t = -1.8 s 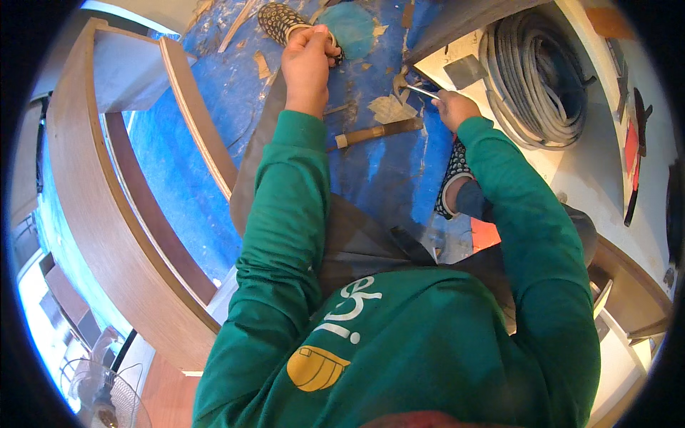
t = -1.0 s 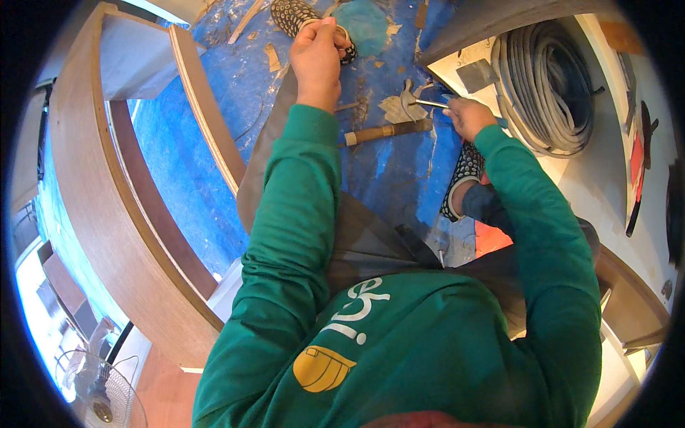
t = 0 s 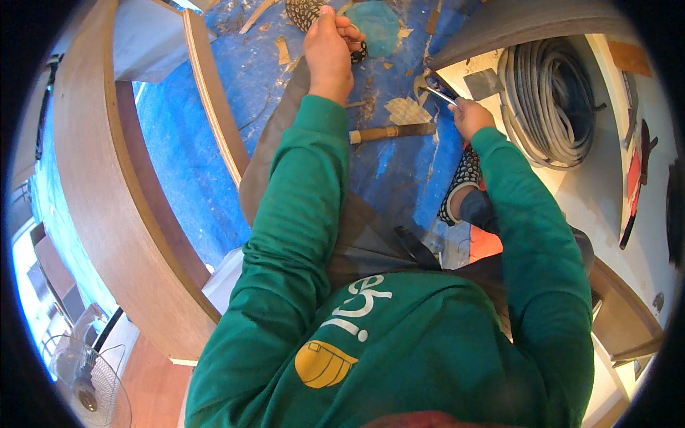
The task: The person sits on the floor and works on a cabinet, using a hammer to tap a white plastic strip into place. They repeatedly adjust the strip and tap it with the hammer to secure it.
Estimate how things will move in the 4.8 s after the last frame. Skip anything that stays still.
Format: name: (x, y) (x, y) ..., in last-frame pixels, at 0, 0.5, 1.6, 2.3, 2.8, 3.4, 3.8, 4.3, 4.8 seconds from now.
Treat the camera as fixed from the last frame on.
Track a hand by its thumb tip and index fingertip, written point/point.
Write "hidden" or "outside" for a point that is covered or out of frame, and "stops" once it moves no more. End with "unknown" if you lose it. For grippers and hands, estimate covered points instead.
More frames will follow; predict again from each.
claw hammer with teal handle: (451, 102) (557, 170) (544, 190) (543, 190) (544, 189) (542, 185) (491, 182) (440, 113) (451, 102)
left hand: (320, 11)/(344, 22) (376, 8)/(384, 17) outside outside outside (432, 58)/(434, 64) (392, 60)/(394, 64) (396, 50)/(396, 62) (397, 47)/(397, 61)
right hand: (451, 107)/(458, 111) (556, 175)/(561, 171) (538, 195)/(543, 192) (538, 194)/(545, 193) (538, 193)/(545, 192) (540, 191)/(543, 185) (482, 185)/(485, 181) (436, 114)/(447, 116) (445, 106)/(455, 108)

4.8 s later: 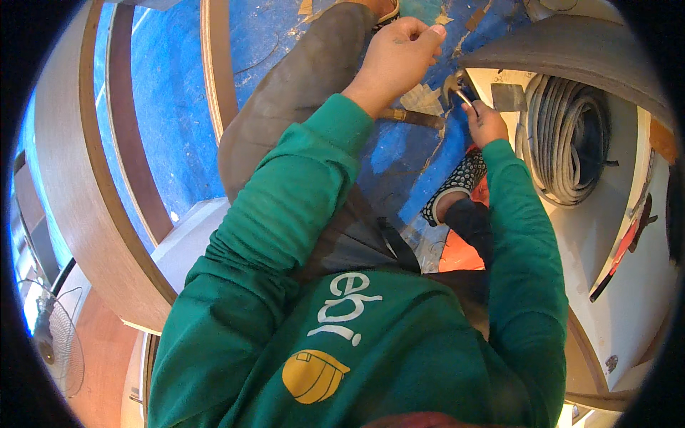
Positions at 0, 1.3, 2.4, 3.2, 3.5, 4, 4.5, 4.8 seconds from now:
claw hammer with teal handle: (470, 104) (466, 96) (456, 100) (475, 100) (449, 111) (442, 100) (402, 76) (412, 84)
left hand: (443, 31)/(437, 45) (439, 34)/(432, 44) (441, 33)/(434, 43) (437, 36)/(429, 46) (439, 47)/(423, 49) (421, 40)/(447, 50) (427, 33)/(428, 51) (428, 30)/(425, 53)
right hand: (463, 106)/(472, 112) (458, 93)/(469, 102) (447, 98)/(459, 105) (464, 104)/(472, 112) (446, 114)/(455, 121) (442, 89)/(431, 95) (455, 78)/(458, 85) (460, 66)/(472, 80)

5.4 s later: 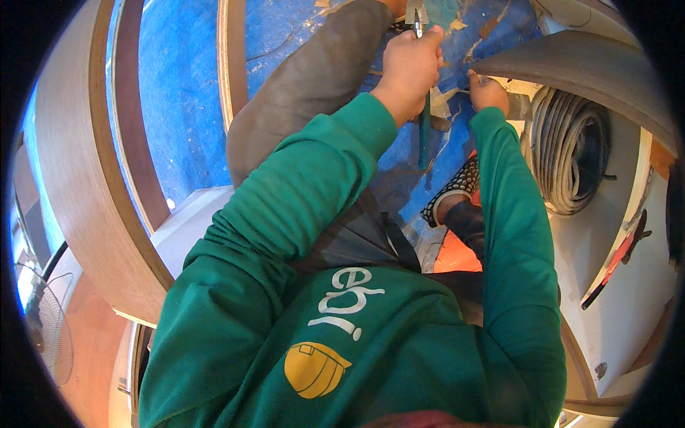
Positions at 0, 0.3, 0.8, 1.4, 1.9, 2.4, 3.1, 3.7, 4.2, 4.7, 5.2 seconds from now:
claw hammer with teal handle: (423, 81) (422, 79) (422, 79) (423, 82) (457, 99) (471, 112) (472, 104) (474, 103) (464, 107) (471, 105) (547, 233)
left hand: (439, 28)/(435, 50) (438, 27)/(434, 49) (438, 28)/(434, 48) (435, 31)/(437, 51) (471, 93)/(455, 99) (463, 157)/(441, 151) (469, 149)/(443, 139) (471, 146)/(443, 139) (470, 146)/(444, 137) (468, 137)/(447, 129) (445, 86)/(443, 83)
right hand: (469, 71)/(482, 84) (468, 71)/(481, 84) (472, 74)/(481, 88) (453, 96)/(453, 98) (444, 106)/(438, 96) (463, 110)/(476, 118) (465, 98)/(474, 111) (468, 99)/(477, 112) (460, 97)/(471, 108) (465, 102)/(476, 113) (535, 226)/(544, 234)

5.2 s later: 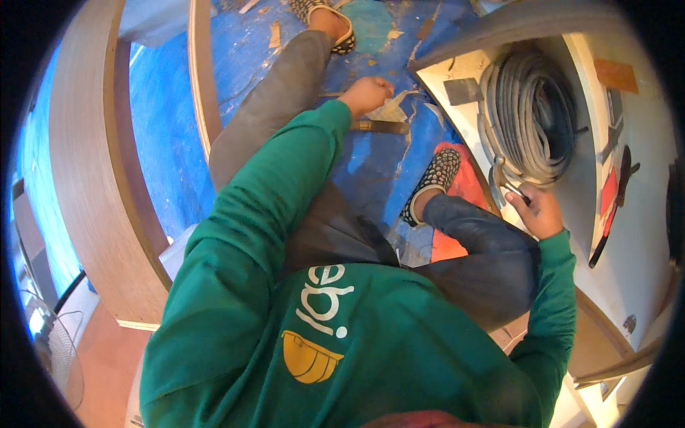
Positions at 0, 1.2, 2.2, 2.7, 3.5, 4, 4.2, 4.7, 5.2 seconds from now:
claw hammer with teal handle: (522, 196) (515, 205) (516, 200) (522, 208) (519, 213) (593, 204) (628, 194) (627, 150) (639, 215)
left hand: (391, 91)/(391, 90) (412, 85)/(397, 66) (402, 91)/(400, 82) (540, 299)/(522, 284) (570, 329)/(537, 311) (391, 165)/(388, 150) (392, 173)/(386, 160) (402, 171)/(395, 162) (406, 169)/(400, 163)
right hand: (507, 193)/(520, 199) (505, 201)/(515, 209) (504, 196)/(513, 204) (509, 204)/(514, 206) (504, 208)/(510, 203) (587, 190)/(581, 190) (627, 180)/(625, 168) (623, 141)/(621, 139) (636, 213)/(638, 209)

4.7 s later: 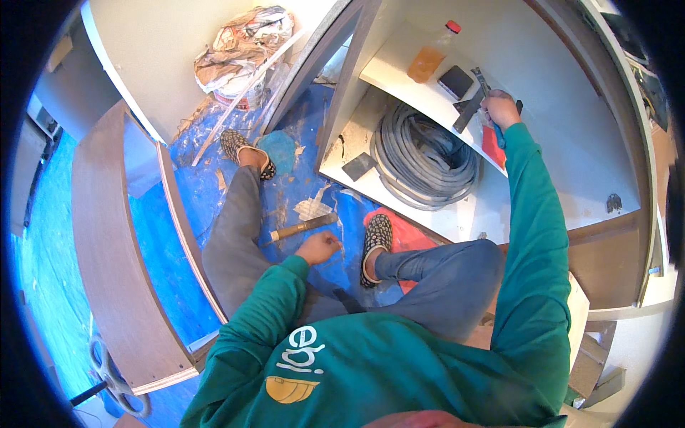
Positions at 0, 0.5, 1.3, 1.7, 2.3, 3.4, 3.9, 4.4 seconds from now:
claw hammer with teal handle: (491, 105) (554, 136) (542, 167) (544, 174) stops
left hand: (340, 246)/(334, 243) (341, 243)/(337, 242) (336, 244)/(330, 243) (354, 72)/(332, 53) (349, 63)/(327, 58) outside outside outside
right hand: (485, 103)/(485, 103) (550, 138)/(550, 134) (541, 161)/(543, 159) (463, 208)/(460, 203) (453, 213)/(452, 212) stops

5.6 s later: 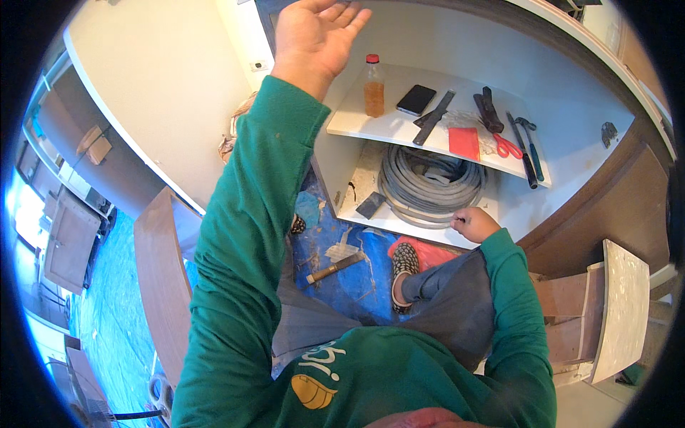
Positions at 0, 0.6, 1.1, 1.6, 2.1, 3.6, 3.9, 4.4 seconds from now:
flat dark metal file: (433, 118) (433, 118) (433, 118) (441, 118) (460, 109) (292, 52) (317, 3) outside
left hand: outside/(334, 0) (467, 65)/(474, 64) (348, 260)/(347, 270) (358, 276)/(350, 281) (358, 271)/(352, 276) stops
right hand: (452, 225)/(454, 224) (457, 225)/(460, 226) (440, 169)/(447, 177) (430, 125)/(447, 124) (451, 119)/(454, 120) (312, 77)/(319, 73) (323, 25)/(317, 12) (326, 12)/outside

